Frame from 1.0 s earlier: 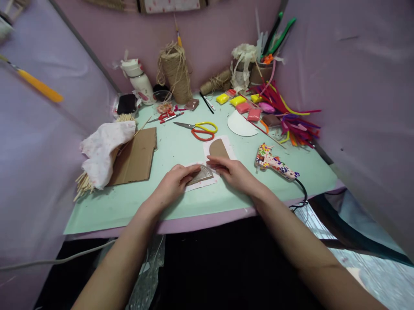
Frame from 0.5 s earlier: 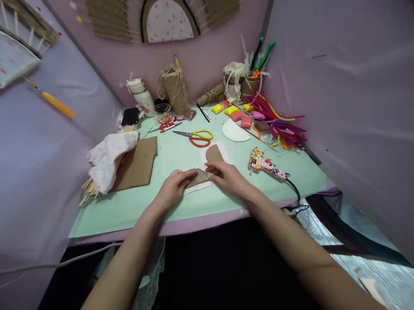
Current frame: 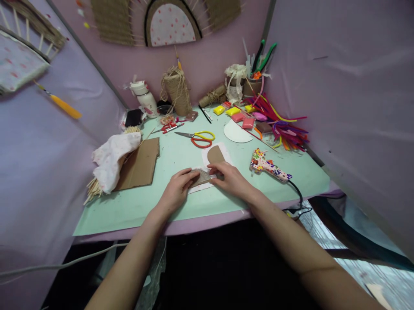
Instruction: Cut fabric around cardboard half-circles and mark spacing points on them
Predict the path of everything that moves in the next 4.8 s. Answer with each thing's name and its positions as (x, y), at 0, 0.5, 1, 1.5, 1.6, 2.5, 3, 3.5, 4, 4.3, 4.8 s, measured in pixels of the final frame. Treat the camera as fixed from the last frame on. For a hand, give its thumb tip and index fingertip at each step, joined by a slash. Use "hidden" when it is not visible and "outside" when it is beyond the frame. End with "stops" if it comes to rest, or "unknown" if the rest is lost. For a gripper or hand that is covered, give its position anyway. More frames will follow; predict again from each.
clear plastic protractor: (202, 176) (201, 176) (202, 176) (199, 176) (198, 177) (190, 181) stops
left hand: (192, 179)/(200, 173) (193, 180)/(200, 174) (192, 180)/(200, 173) (191, 180)/(199, 170) (190, 181)/(198, 169) (177, 188)/(176, 176) (177, 191)/(185, 187) (177, 192)/(185, 184) (176, 193)/(187, 186) (176, 193)/(187, 186) (172, 193)/(181, 180)
right hand: (212, 179)/(205, 168) (211, 180)/(206, 174) (211, 179)/(205, 168) (205, 182)/(199, 171) (204, 182)/(198, 174) (202, 183)/(198, 179) stops

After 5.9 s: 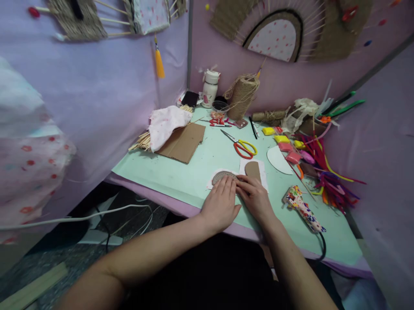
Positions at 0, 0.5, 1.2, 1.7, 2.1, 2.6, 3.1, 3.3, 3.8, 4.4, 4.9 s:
clear plastic protractor: (222, 177) (222, 176) (228, 176) (231, 175) (233, 178) stops
red and silver pen: (221, 126) (221, 126) (221, 126) (221, 126) (221, 126) (221, 126) (221, 126) (221, 126) (218, 124) (265, 134) (249, 198)
left hand: (240, 202)/(235, 181) (241, 203)/(234, 181) (237, 201)/(234, 181) (239, 201)/(239, 180) (223, 177)/(234, 165) (226, 177)/(232, 177) (227, 179)/(233, 180) (226, 178)/(232, 181) (224, 178)/(228, 184) (227, 179)/(235, 181) (227, 180)/(232, 179)
right hand: (236, 185)/(231, 182) (236, 186)/(232, 177) (241, 188)/(243, 175) (242, 189)/(243, 173) (241, 189)/(238, 179) (241, 189)/(238, 181) (243, 184)/(238, 176) (252, 154)/(249, 151) (219, 126)/(221, 121) (247, 139)/(246, 138) (239, 189)/(238, 193)

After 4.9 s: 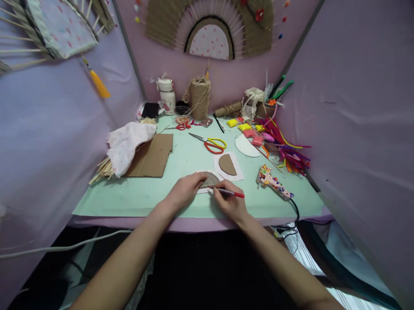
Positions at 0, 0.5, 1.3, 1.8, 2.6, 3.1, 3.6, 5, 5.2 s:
red and silver pen: (228, 192) (225, 194) (224, 195) (226, 196) (226, 182) stops
left hand: (204, 182)/(209, 180) (204, 181)/(211, 182) (204, 181)/(211, 181) (203, 184)/(210, 181) (202, 182)/(211, 176) (198, 179)/(198, 169) (197, 183)/(198, 168) (194, 178)/(200, 175) (190, 178)/(198, 177)
right hand: (215, 188)/(215, 191) (211, 191)/(210, 192) (211, 191)/(210, 193) (213, 191)/(211, 192) (218, 179)/(214, 172) (217, 182)/(213, 174) (217, 181)/(214, 174) stops

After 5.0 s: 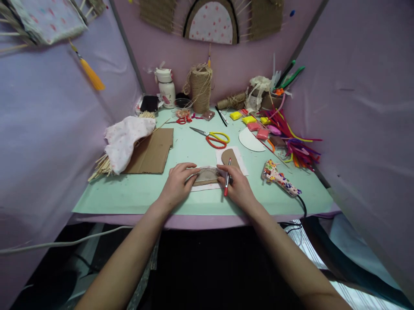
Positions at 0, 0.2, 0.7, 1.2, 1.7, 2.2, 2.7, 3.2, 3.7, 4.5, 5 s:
red and silver pen: (228, 178) (229, 178) (229, 179) (229, 178) (228, 179) (228, 179) (228, 179) (239, 176) (237, 179) (227, 182) (226, 182)
left hand: (195, 174)/(201, 171) (190, 175)/(199, 173) (187, 178)/(196, 179) (187, 178)/(196, 179) (188, 179)/(195, 180) (191, 180)/(199, 179) (197, 183)/(205, 178) (195, 180)/(205, 178) (198, 181)/(206, 178) stops
right hand: (220, 177)/(216, 168) (222, 176)/(217, 168) (222, 177)/(218, 171) (222, 177)/(217, 171) (221, 177)/(217, 172) (222, 177)/(217, 172) (222, 177)/(217, 172) (232, 168)/(228, 166) (223, 175)/(222, 178) (214, 180)/(217, 184) (214, 180)/(217, 185)

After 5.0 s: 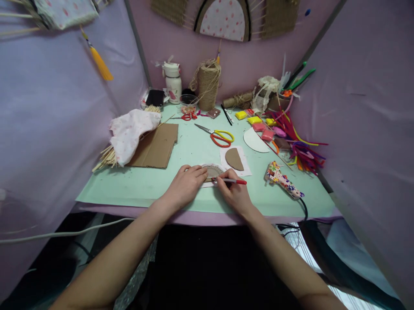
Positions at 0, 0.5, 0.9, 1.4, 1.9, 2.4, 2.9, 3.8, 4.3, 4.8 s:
red and silver pen: (230, 180) (232, 180) (237, 180) (241, 179) (227, 183) (228, 181) (227, 183) (227, 182) (227, 183) (221, 189)
right hand: (218, 177)/(220, 182) (219, 177)/(223, 182) (224, 175)/(225, 180) (227, 173)/(227, 177) (221, 175)/(214, 171) (223, 175)/(216, 171) (221, 175)/(216, 172) (221, 175)/(216, 171) (221, 176)/(215, 171) (213, 182)/(207, 175)

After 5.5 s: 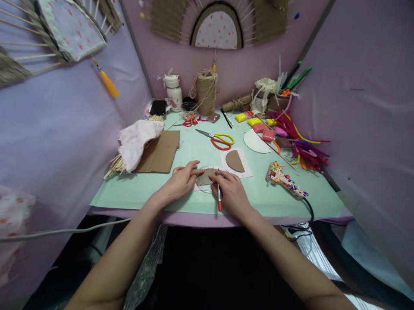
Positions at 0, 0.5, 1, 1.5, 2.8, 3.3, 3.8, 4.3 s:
red and silver pen: (219, 192) (220, 192) (243, 186) (243, 186) (238, 182) stops
left hand: (194, 175)/(202, 163) (207, 181)/(210, 178) stops
right hand: (214, 184)/(209, 178) (214, 184)/(209, 178) (233, 175)/(232, 171) (234, 175)/(233, 172) (226, 174)/(219, 174) stops

